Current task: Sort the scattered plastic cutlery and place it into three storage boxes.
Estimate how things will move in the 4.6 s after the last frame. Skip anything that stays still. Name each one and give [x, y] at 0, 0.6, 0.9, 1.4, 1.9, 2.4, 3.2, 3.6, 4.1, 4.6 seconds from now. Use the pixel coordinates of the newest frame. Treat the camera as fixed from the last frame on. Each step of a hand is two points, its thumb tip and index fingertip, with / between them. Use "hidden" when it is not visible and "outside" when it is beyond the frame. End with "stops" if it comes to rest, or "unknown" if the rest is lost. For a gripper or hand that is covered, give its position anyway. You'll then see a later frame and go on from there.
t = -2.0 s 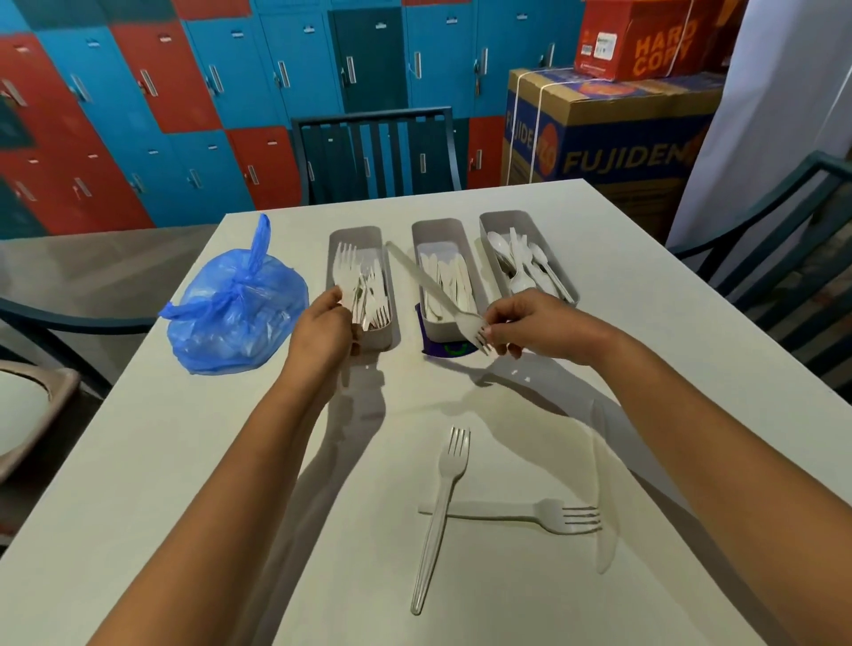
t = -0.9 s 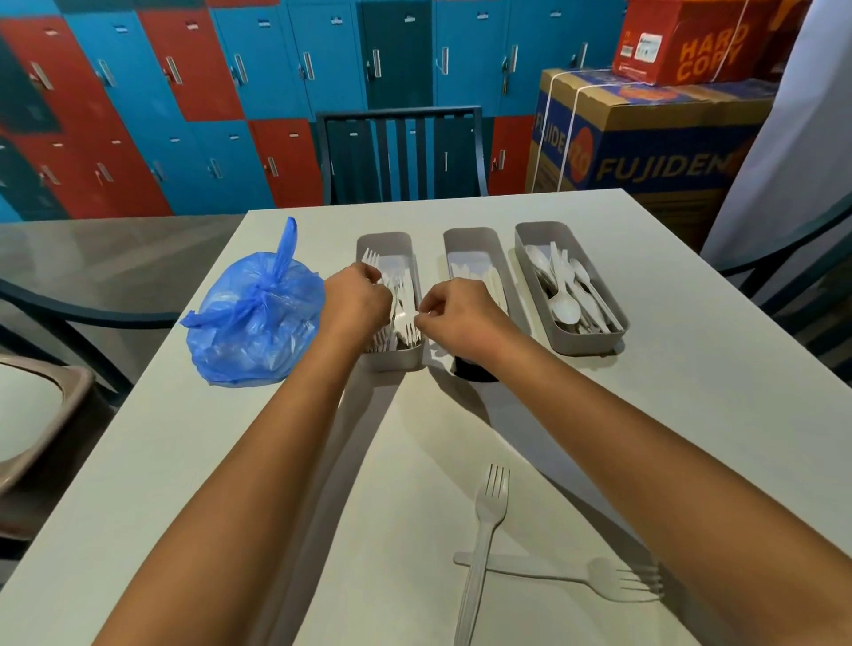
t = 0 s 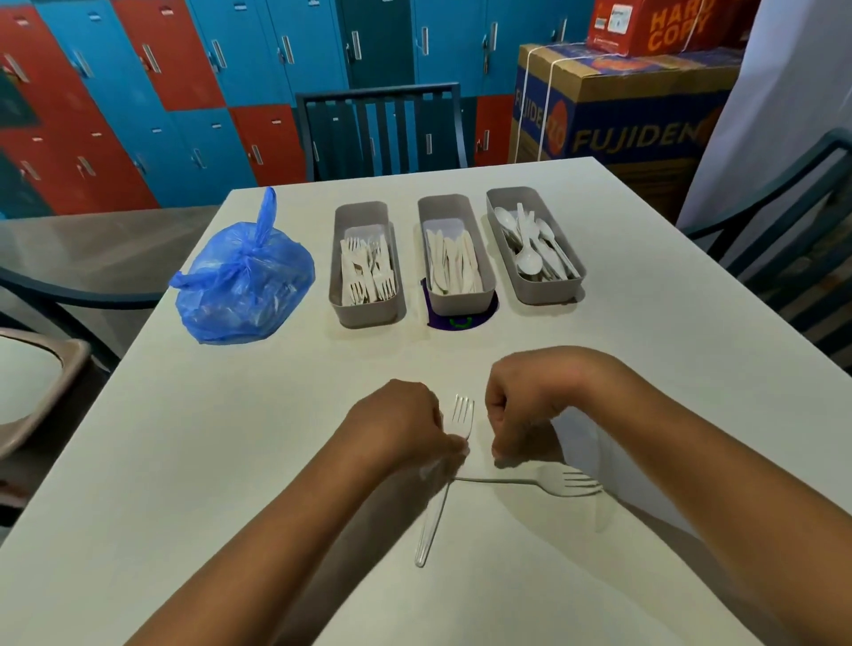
white plastic fork: [445, 480] [424, 353] [400, 280] [341, 247] [334, 250] hidden hidden hidden hidden hidden
white plastic fork: [524, 480] [494, 414] [466, 359] [420, 292] [377, 267] hidden hidden hidden hidden hidden
white plastic knife: [603, 477] [603, 477] [603, 477] [603, 477] [603, 477] [603, 477] [603, 477] [609, 470] [614, 396] [467, 240]
left hand: [469, 441]/[439, 439] [430, 349]/[423, 358] [392, 301]/[406, 300] [335, 264]/[327, 236] [334, 262]/[323, 244] [353, 251]/[349, 230] [575, 390]/[571, 368] [593, 425]/[621, 419] [560, 377]/[565, 373] [439, 288]/[450, 246]
right hand: [489, 456]/[504, 443] [482, 413]/[468, 391] [460, 366]/[447, 359] [414, 273]/[388, 235] [383, 248]/[377, 208] [406, 245]/[397, 230] [563, 299]/[564, 292] [575, 336]/[607, 298] [573, 336]/[606, 306] [495, 293]/[497, 282]

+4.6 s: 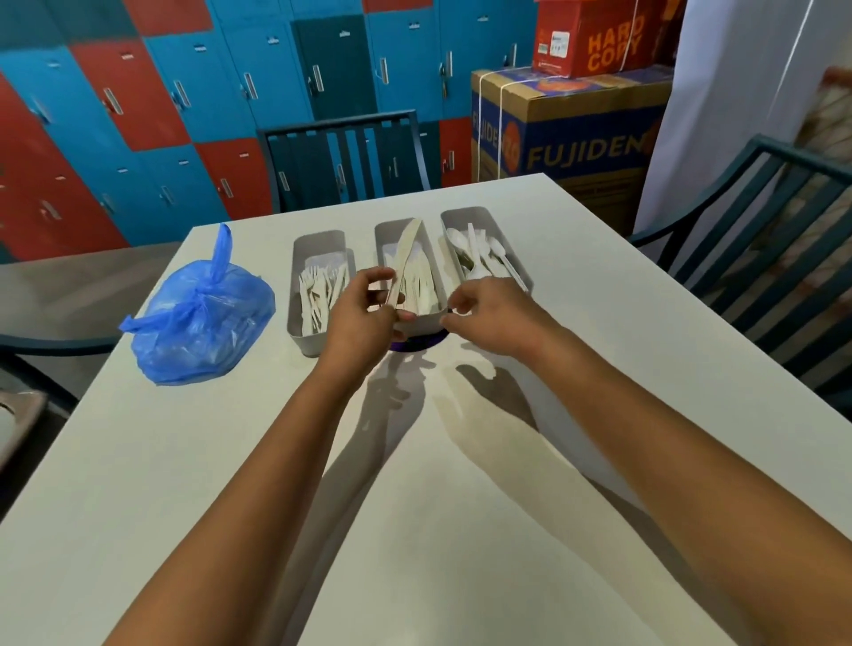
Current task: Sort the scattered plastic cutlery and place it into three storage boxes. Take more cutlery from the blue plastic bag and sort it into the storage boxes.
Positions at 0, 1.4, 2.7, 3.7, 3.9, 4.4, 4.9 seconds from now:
blue plastic bag: [202, 322] [202, 322] [203, 327] [281, 331] [362, 365] [427, 399] [432, 413]
left hand: [386, 312]/[393, 272] [378, 266]/[372, 255] [185, 324]/[182, 337] [273, 321]/[292, 306] [358, 356]/[367, 341] [417, 408]/[394, 447] [409, 388]/[398, 374]
right hand: [440, 314]/[444, 302] [423, 295]/[431, 293] [197, 328]/[207, 312] [297, 319]/[271, 299] [380, 354]/[344, 339] [434, 349]/[398, 332] [420, 383]/[412, 384]

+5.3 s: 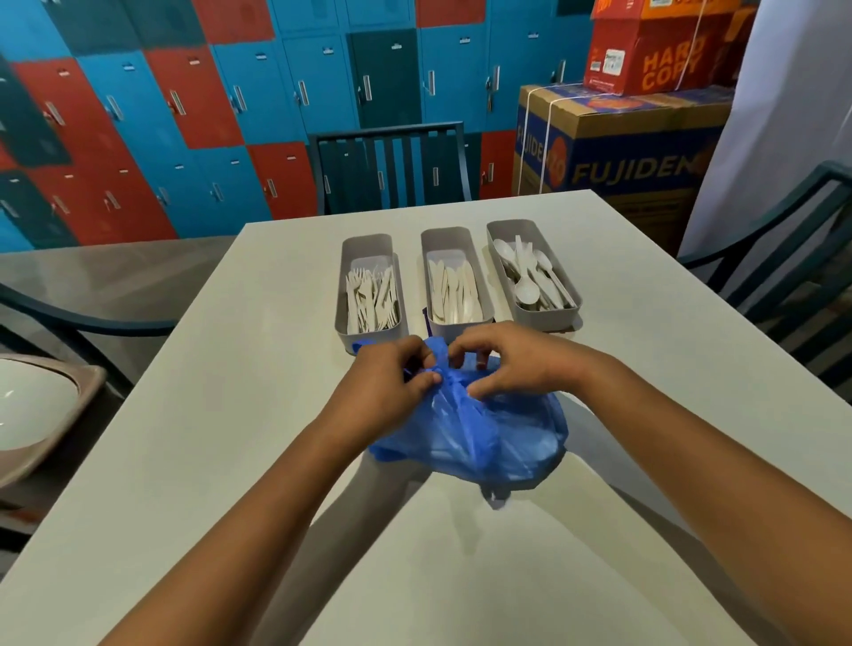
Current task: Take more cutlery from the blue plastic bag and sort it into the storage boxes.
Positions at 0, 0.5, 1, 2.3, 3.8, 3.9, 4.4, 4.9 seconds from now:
blue plastic bag: [470, 422] [461, 409] [460, 418] [469, 375] [463, 440] [461, 441] [446, 437] [439, 441]
bunch of white plastic cutlery: hidden hidden hidden hidden [462, 401] [460, 403] [437, 349] [374, 265]
left hand: [440, 372]/[435, 372] [422, 376]/[415, 360] [431, 366]/[426, 374] [478, 325]/[469, 294] [465, 396]/[457, 384] [463, 403]/[460, 383] [432, 384]/[433, 377] [396, 232]/[399, 218]
right hand: [460, 390]/[446, 376] [486, 364]/[456, 338] [456, 384]/[447, 376] [477, 229]/[439, 266] [472, 352]/[494, 378] [479, 358]/[488, 372] [548, 364]/[545, 367] [443, 294]/[417, 288]

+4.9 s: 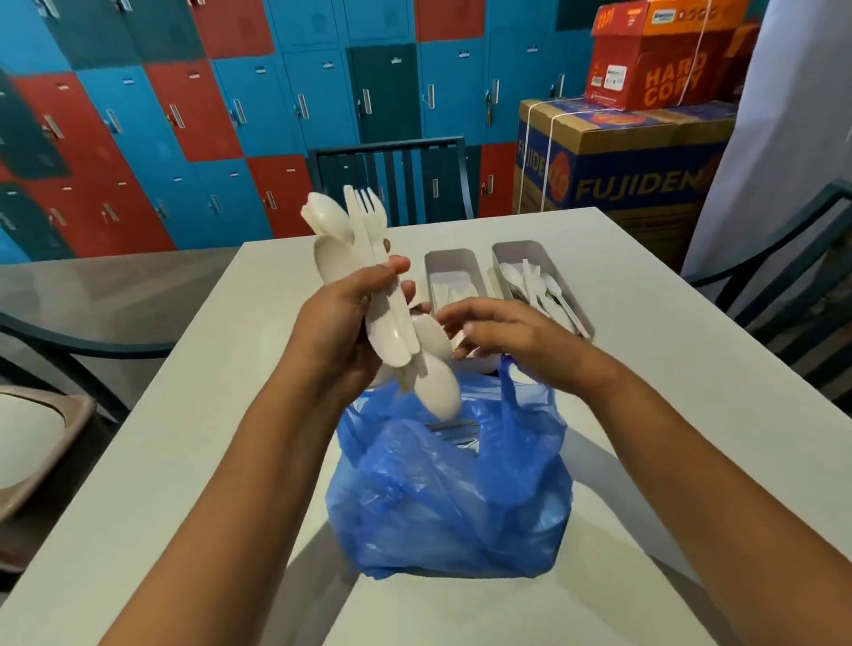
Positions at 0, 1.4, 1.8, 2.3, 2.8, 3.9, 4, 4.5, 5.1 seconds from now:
bunch of white plastic cutlery: [379, 306] [330, 344] [320, 344] [323, 339] [338, 335] [375, 337] [377, 336] [381, 343] [356, 326]
white plastic fork: [385, 266] [404, 299] [366, 319] [356, 314] hidden hidden hidden hidden hidden
white plastic spoon: hidden [325, 331] [316, 334] [321, 327] [355, 334] [538, 281] [546, 279] hidden hidden
white plastic spoon: hidden hidden hidden hidden hidden hidden hidden [370, 303] [328, 294]
left hand: [403, 270]/[407, 257] [329, 312]/[332, 300] [322, 317]/[323, 305] [324, 309]/[328, 299] [345, 306]/[352, 297] [380, 299]/[385, 299] [383, 298]/[386, 299] [393, 302]/[395, 303] [351, 287]/[353, 290]
right hand: [454, 337]/[426, 329] [427, 311]/[416, 298] [384, 322]/[377, 309] [361, 288]/[360, 320] [350, 325]/[355, 334] [555, 282]/[564, 286] [563, 290]/[574, 296] [505, 276]/[514, 280] [399, 374]/[401, 368]

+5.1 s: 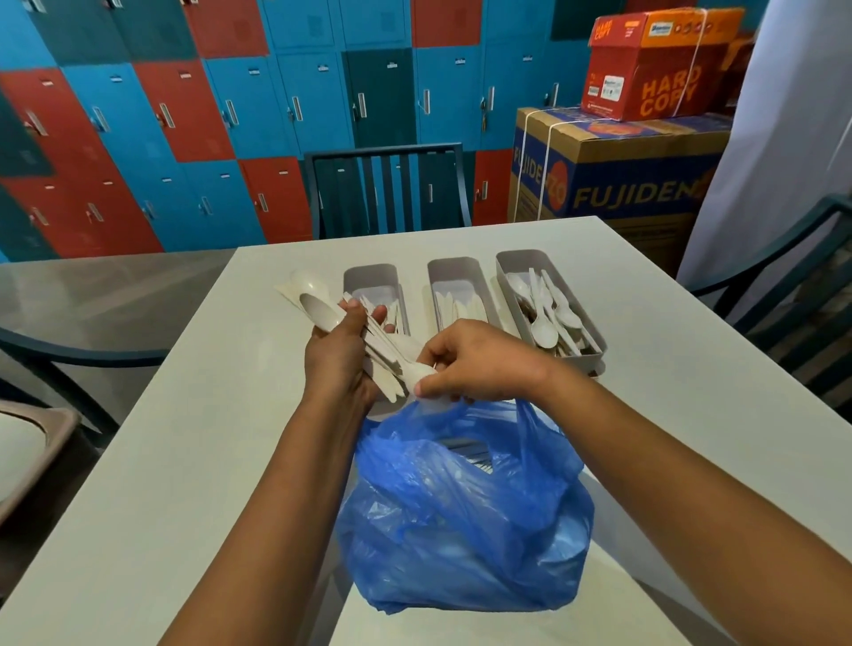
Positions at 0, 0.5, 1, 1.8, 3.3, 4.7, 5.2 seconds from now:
bunch of white plastic cutlery: [363, 340] [369, 349] [372, 349] [382, 346] [368, 349] [386, 356] [384, 357]
white plastic spoon: [401, 361] [534, 289] [548, 303] [558, 309] hidden hidden hidden
white plastic spoon: [387, 338] [389, 353] [392, 354] [413, 354] [559, 303] [559, 313] [559, 313]
white plastic spoon: [334, 306] [350, 316] [356, 319] [370, 312] [360, 322] [576, 297] [574, 298]
white plastic spoon: hidden hidden hidden hidden [366, 349] [393, 356] [390, 357]
left hand: [358, 299]/[360, 301] [368, 309]/[374, 317] [372, 312]/[378, 320] [389, 310]/[396, 301] [376, 315]/[382, 309] [400, 323]/[407, 312] [397, 321]/[406, 315]
right hand: [411, 392]/[412, 385] [543, 298]/[548, 285] [561, 313]/[569, 310] [419, 342]/[420, 354] [564, 307]/[570, 302] [584, 308]/[593, 310] [591, 309]/[596, 319]

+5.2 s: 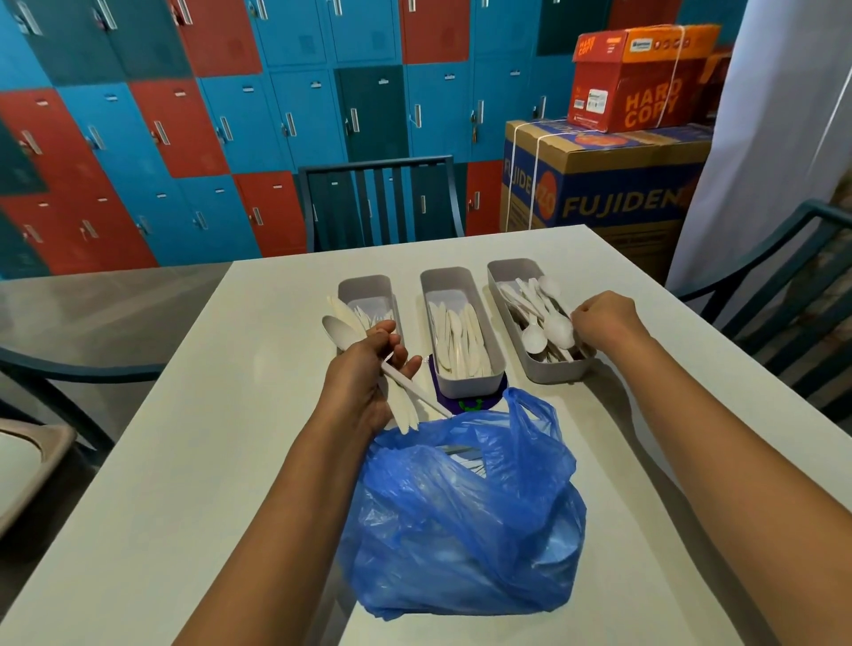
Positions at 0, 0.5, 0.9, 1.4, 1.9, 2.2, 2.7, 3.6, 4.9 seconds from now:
bunch of white plastic cutlery: [378, 366] [373, 363] [375, 362] [384, 361] [384, 354] [381, 356] [382, 360] [386, 346] [396, 344]
white plastic spoon: [385, 366] [378, 364] [380, 363] [383, 357] [422, 317] [550, 287] [564, 306] hidden hidden
left hand: [391, 331]/[400, 325] [388, 331]/[396, 323] [389, 326]/[399, 315] [389, 310]/[399, 309] [399, 337]/[411, 320] [396, 338]/[404, 325] [398, 337]/[406, 327] [397, 321]/[411, 309] [409, 352]/[422, 335]
right hand: [580, 316]/[585, 325] [576, 315]/[582, 319] [567, 290]/[569, 286] [404, 381]/[400, 381] [453, 322]/[454, 333] [572, 302]/[574, 292] [577, 316]/[580, 314] [473, 308]/[463, 316] [474, 339]/[489, 352]

